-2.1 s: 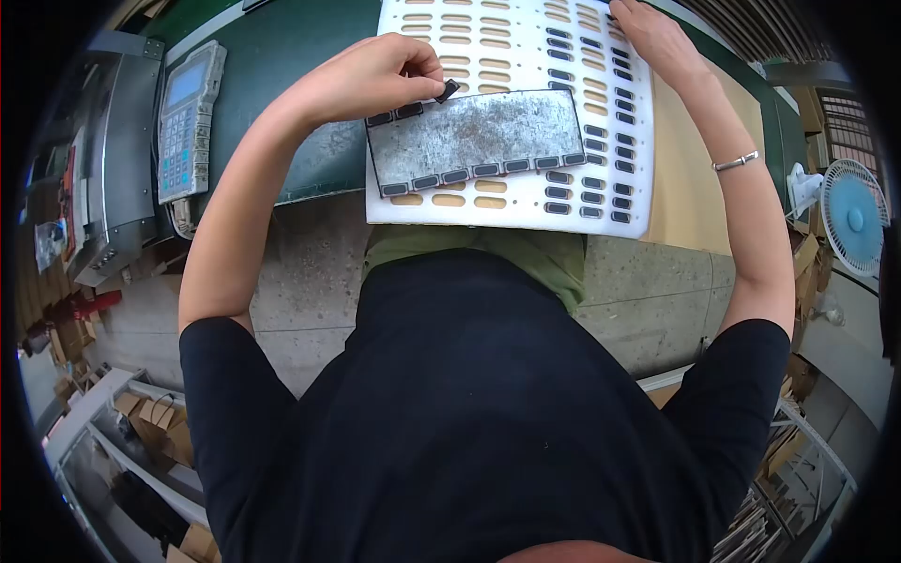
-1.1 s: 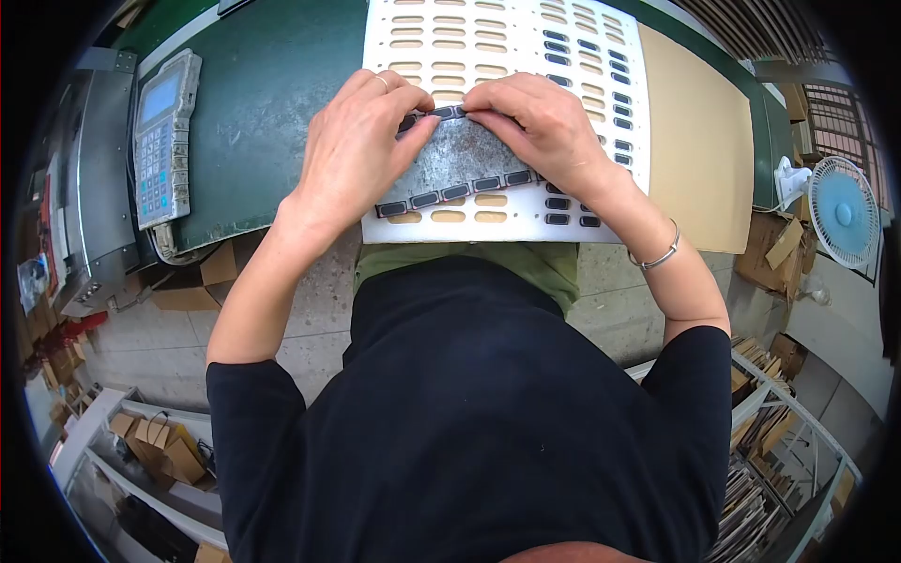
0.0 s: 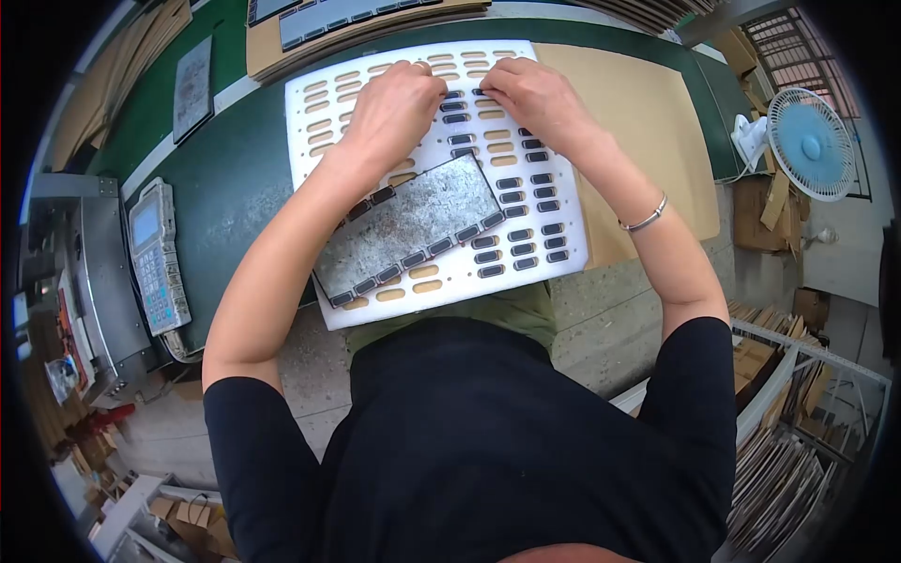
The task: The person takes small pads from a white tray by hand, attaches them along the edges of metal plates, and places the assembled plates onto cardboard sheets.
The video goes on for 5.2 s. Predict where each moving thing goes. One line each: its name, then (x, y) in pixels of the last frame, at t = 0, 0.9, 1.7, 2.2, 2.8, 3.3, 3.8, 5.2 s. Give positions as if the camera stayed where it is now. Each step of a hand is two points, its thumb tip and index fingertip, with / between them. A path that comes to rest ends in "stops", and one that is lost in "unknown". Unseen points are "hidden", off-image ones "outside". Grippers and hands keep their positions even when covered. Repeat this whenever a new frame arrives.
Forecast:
mottled metal plate: (408, 228) (408, 228) (416, 227) (403, 232) (403, 232) (418, 224) (427, 220) (410, 220)
small black pad: (452, 94) (411, 166) (409, 181) (409, 184) (409, 184) hidden hidden hidden
small black pad: (481, 91) (438, 159) (438, 171) stops
small black pad: hidden hidden (450, 109) (447, 107) (449, 108) (451, 123) (462, 157) (458, 163)
left hand: (440, 96)/(438, 90) (402, 172)/(393, 169) (412, 187)/(400, 176) (320, 190)/(315, 181) (367, 183)/(364, 170) (435, 179)/(424, 163) (436, 177)/(425, 167) (414, 186)/(404, 174)
right hand: (492, 91)/(492, 87) (453, 160)/(454, 152) (443, 177)/(434, 160) (461, 107)/(462, 101) (461, 106)/(460, 99) (467, 132)/(465, 119) (471, 159)/(460, 144) (492, 197)/(490, 185)

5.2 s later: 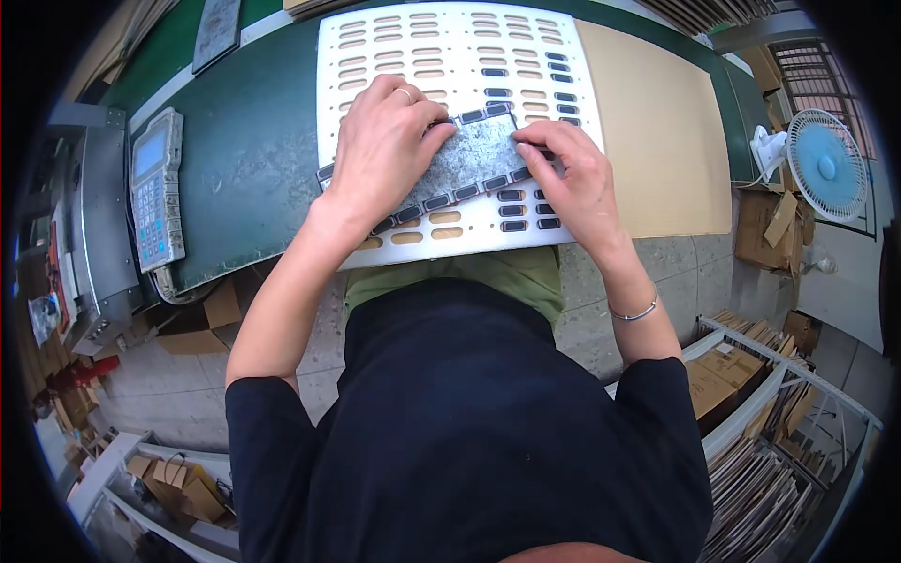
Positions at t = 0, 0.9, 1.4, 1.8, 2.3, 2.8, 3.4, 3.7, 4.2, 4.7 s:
mottled metal plate: (434, 166) (415, 172) (420, 171) (317, 100) (239, 145) (251, 146) (247, 129) stops
mottled metal plate: (218, 30) (218, 30) (218, 30) (218, 30) (218, 30) (218, 30) (218, 30) (222, 22) (475, 30) (458, 31)
small black pad: hidden (374, 150) (365, 140) (243, 117) hidden hidden hidden hidden hidden hidden
small black pad: hidden (403, 136) (400, 127) (266, 83) hidden hidden hidden hidden hidden hidden
small black pad: hidden (431, 125) (438, 117) (295, 54) hidden hidden hidden hidden hidden hidden
small black pad: (472, 117) (461, 115) (478, 107) (332, 21) hidden hidden hidden hidden hidden hidden
small black pad: (497, 110) (486, 105) (514, 100) outside hidden hidden hidden hidden hidden hidden
left hand: (447, 128)/(438, 115) (323, 234)/(299, 189) (282, 213)/(288, 184) (206, 206)/(222, 186) (185, 236)/(193, 219) (197, 227)/(212, 207) (245, 26)/(206, 40) (207, 11)/(194, 37) (407, 67)/(424, 11) (485, 74)/(488, 70)
right hand: (525, 150)/(524, 138) (518, 151)/(524, 140) (543, 142)/(530, 129) (701, 255)/(701, 244) (686, 239)/(698, 231) (601, 107)/(599, 93) (586, 87)/(582, 78) (582, 93)/(578, 82) (570, 58)/(570, 53) (570, 63)/(567, 58)

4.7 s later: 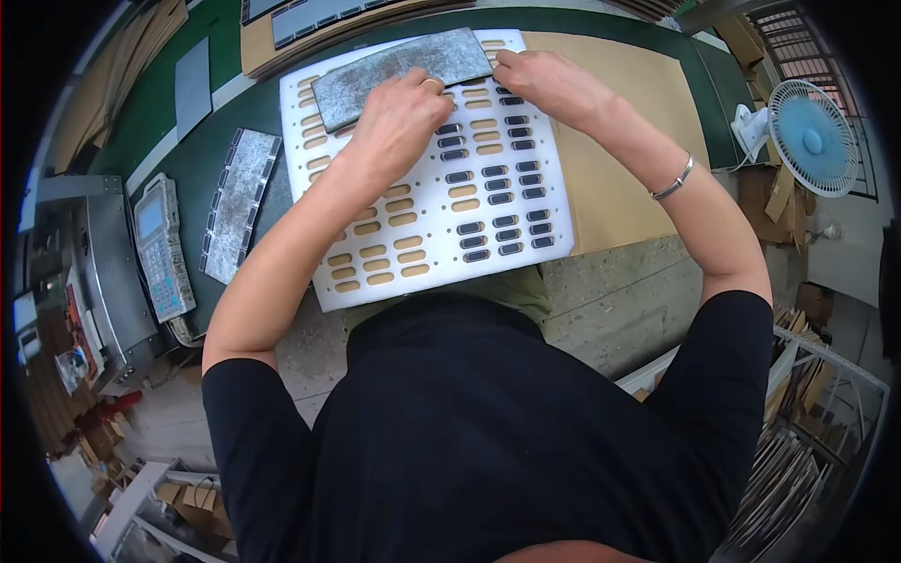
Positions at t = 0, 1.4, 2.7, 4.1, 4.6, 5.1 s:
mottled metal plate: (401, 75) (389, 79) (377, 73) (377, 73) (385, 82) (385, 83)
small black pad: (443, 97) (320, 80) stops
small black pad: (497, 65) (336, 72) (342, 69) stops
small black pad: hidden hidden hidden (354, 92) (370, 59) (368, 58)
small black pad: hidden hidden hidden (447, 81) (385, 49) (383, 48)
left hand: (434, 113)/(437, 107) (316, 83)/(312, 79) (301, 89)/(296, 79) (348, 107)/(346, 99) (364, 65)/(356, 52) (364, 59)/(357, 54)
right hand: (518, 83)/(514, 78) (347, 70)/(349, 63) (418, 32)/(411, 16) (459, 87)/(461, 78) (396, 51)/(393, 39) (393, 50)/(391, 39)

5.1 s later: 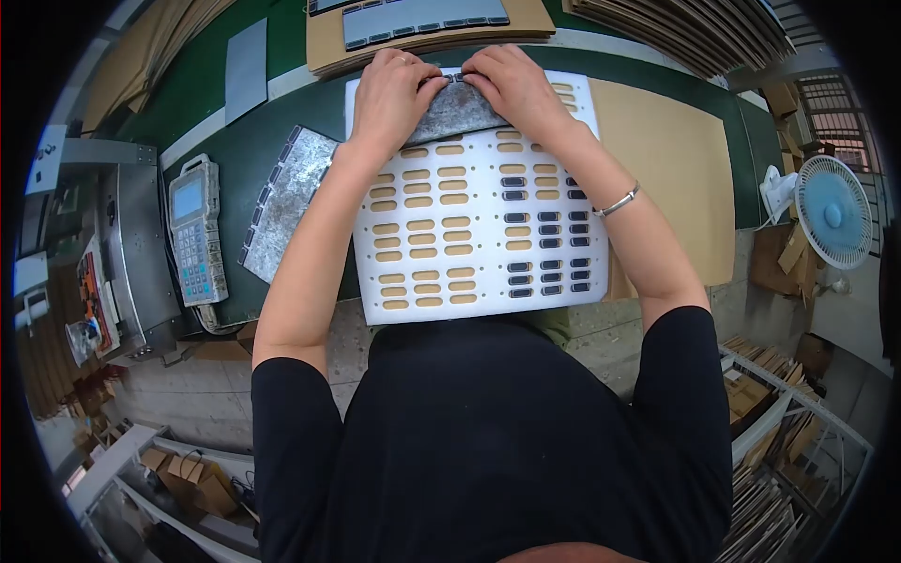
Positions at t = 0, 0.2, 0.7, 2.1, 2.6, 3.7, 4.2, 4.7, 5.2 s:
mottled metal plate: (453, 107) (465, 104) (465, 104) (487, 101) (485, 101) (469, 105) stops
small black pad: hidden (514, 183) (519, 183) (498, 71) (491, 69) stops
small black pad: hidden (577, 171) (577, 152) (517, 72) stops
small black pad: hidden hidden hidden hidden hidden (581, 175) (586, 160) (538, 71) (539, 73)
left hand: (440, 81)/(432, 73) (445, 81)/(439, 62) (497, 190)/(501, 183) (492, 76)/(489, 69) (489, 74)/(484, 65) (499, 202)/(504, 198) (488, 209)/(500, 196) (492, 206)/(508, 189) (496, 201)/(503, 199)
right hand: (470, 78)/(469, 66) (500, 70)/(496, 56) (590, 163)/(589, 157) (526, 79)/(530, 73) (520, 76)/(520, 67) (593, 184)/(587, 176) (585, 157)/(589, 153) (541, 74)/(541, 67) (545, 72)/(543, 54)

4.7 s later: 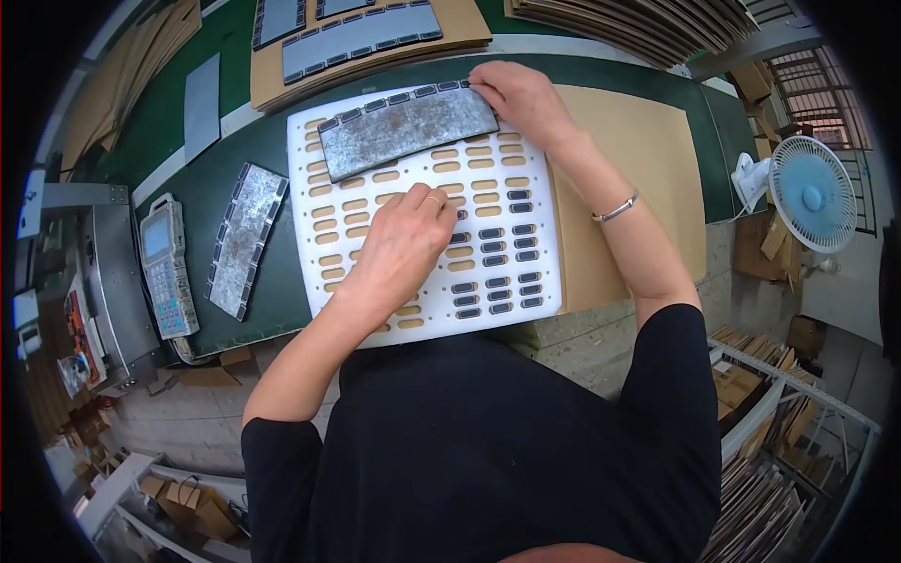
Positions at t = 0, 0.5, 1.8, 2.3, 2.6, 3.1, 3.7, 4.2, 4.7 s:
mottled metal plate: (408, 128) (408, 128) (408, 128) (408, 128) (408, 128) (407, 118) (410, 106) (398, 128) (346, 196)
small black pad: (469, 83) (468, 85) (452, 95) (452, 95) (452, 95) hidden hidden hidden hidden
small black pad: hidden hidden (331, 165) (341, 180) (365, 206) (496, 153) (510, 77) (524, 105) (596, 189)
small black pad: hidden hidden (404, 182) (376, 172) (385, 187) (506, 153) (520, 75) (537, 103) (613, 197)
left hand: (430, 228)/(445, 209) (433, 223)/(439, 220) (325, 178)/(323, 166) (332, 192)/(327, 180) (355, 215)/(358, 209) (380, 181)/(381, 168) (379, 157)/(387, 134) (364, 160)/(371, 127) (308, 184)/(321, 166)
right hand: (476, 85)/(476, 78) (478, 83)/(476, 64) (417, 180)/(421, 171) (387, 170)/(389, 159) (391, 184)/(389, 185) (515, 151)/(500, 152) (529, 81)/(519, 80) (549, 108)/(530, 105) (628, 201)/(603, 192)

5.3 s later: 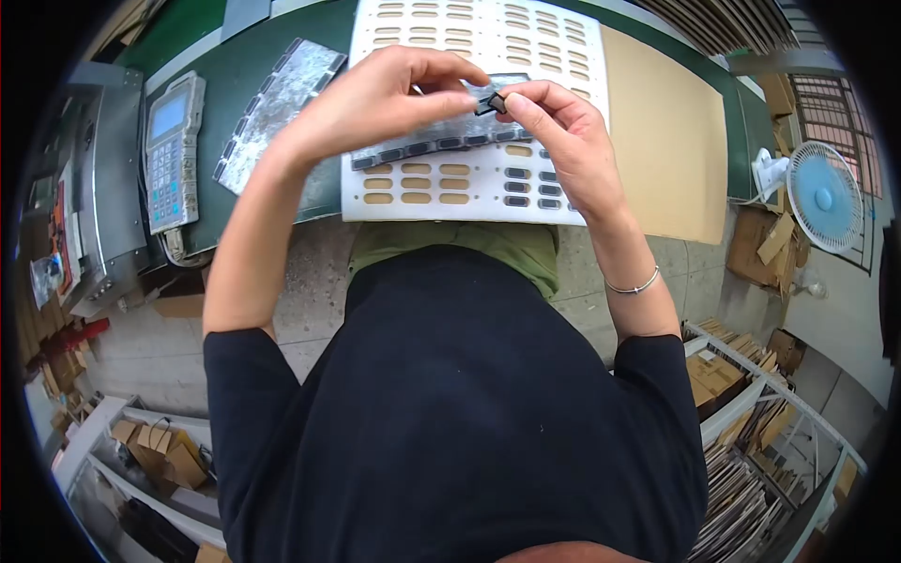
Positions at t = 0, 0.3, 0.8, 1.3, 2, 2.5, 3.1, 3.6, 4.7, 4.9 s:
small black pad: (483, 106) (348, 81) (354, 105) (353, 101) (353, 101) (354, 104) (354, 104) (354, 104) hidden hidden
small black pad: (498, 101) (412, 84) (383, 93) (374, 95) (371, 99) (379, 97) (379, 97) (379, 97) hidden hidden
left hand: (467, 106)/(483, 87) (336, 97)/(337, 86) (346, 111)/(339, 100) (347, 108)/(338, 102) (346, 108)/(341, 102) (510, 175)/(517, 167) (540, 143)/(544, 145) (552, 151)/(546, 148) (406, 95)/(401, 77) (404, 97)/(398, 83)
right hand: (509, 101)/(496, 98) (427, 87)/(427, 81) (388, 100)/(388, 89) (381, 99)/(378, 87) (377, 101)/(378, 90) (593, 161)/(596, 153) (591, 128)/(590, 123) (589, 125)/(589, 118) (441, 91)/(438, 78) (439, 89)/(436, 79)

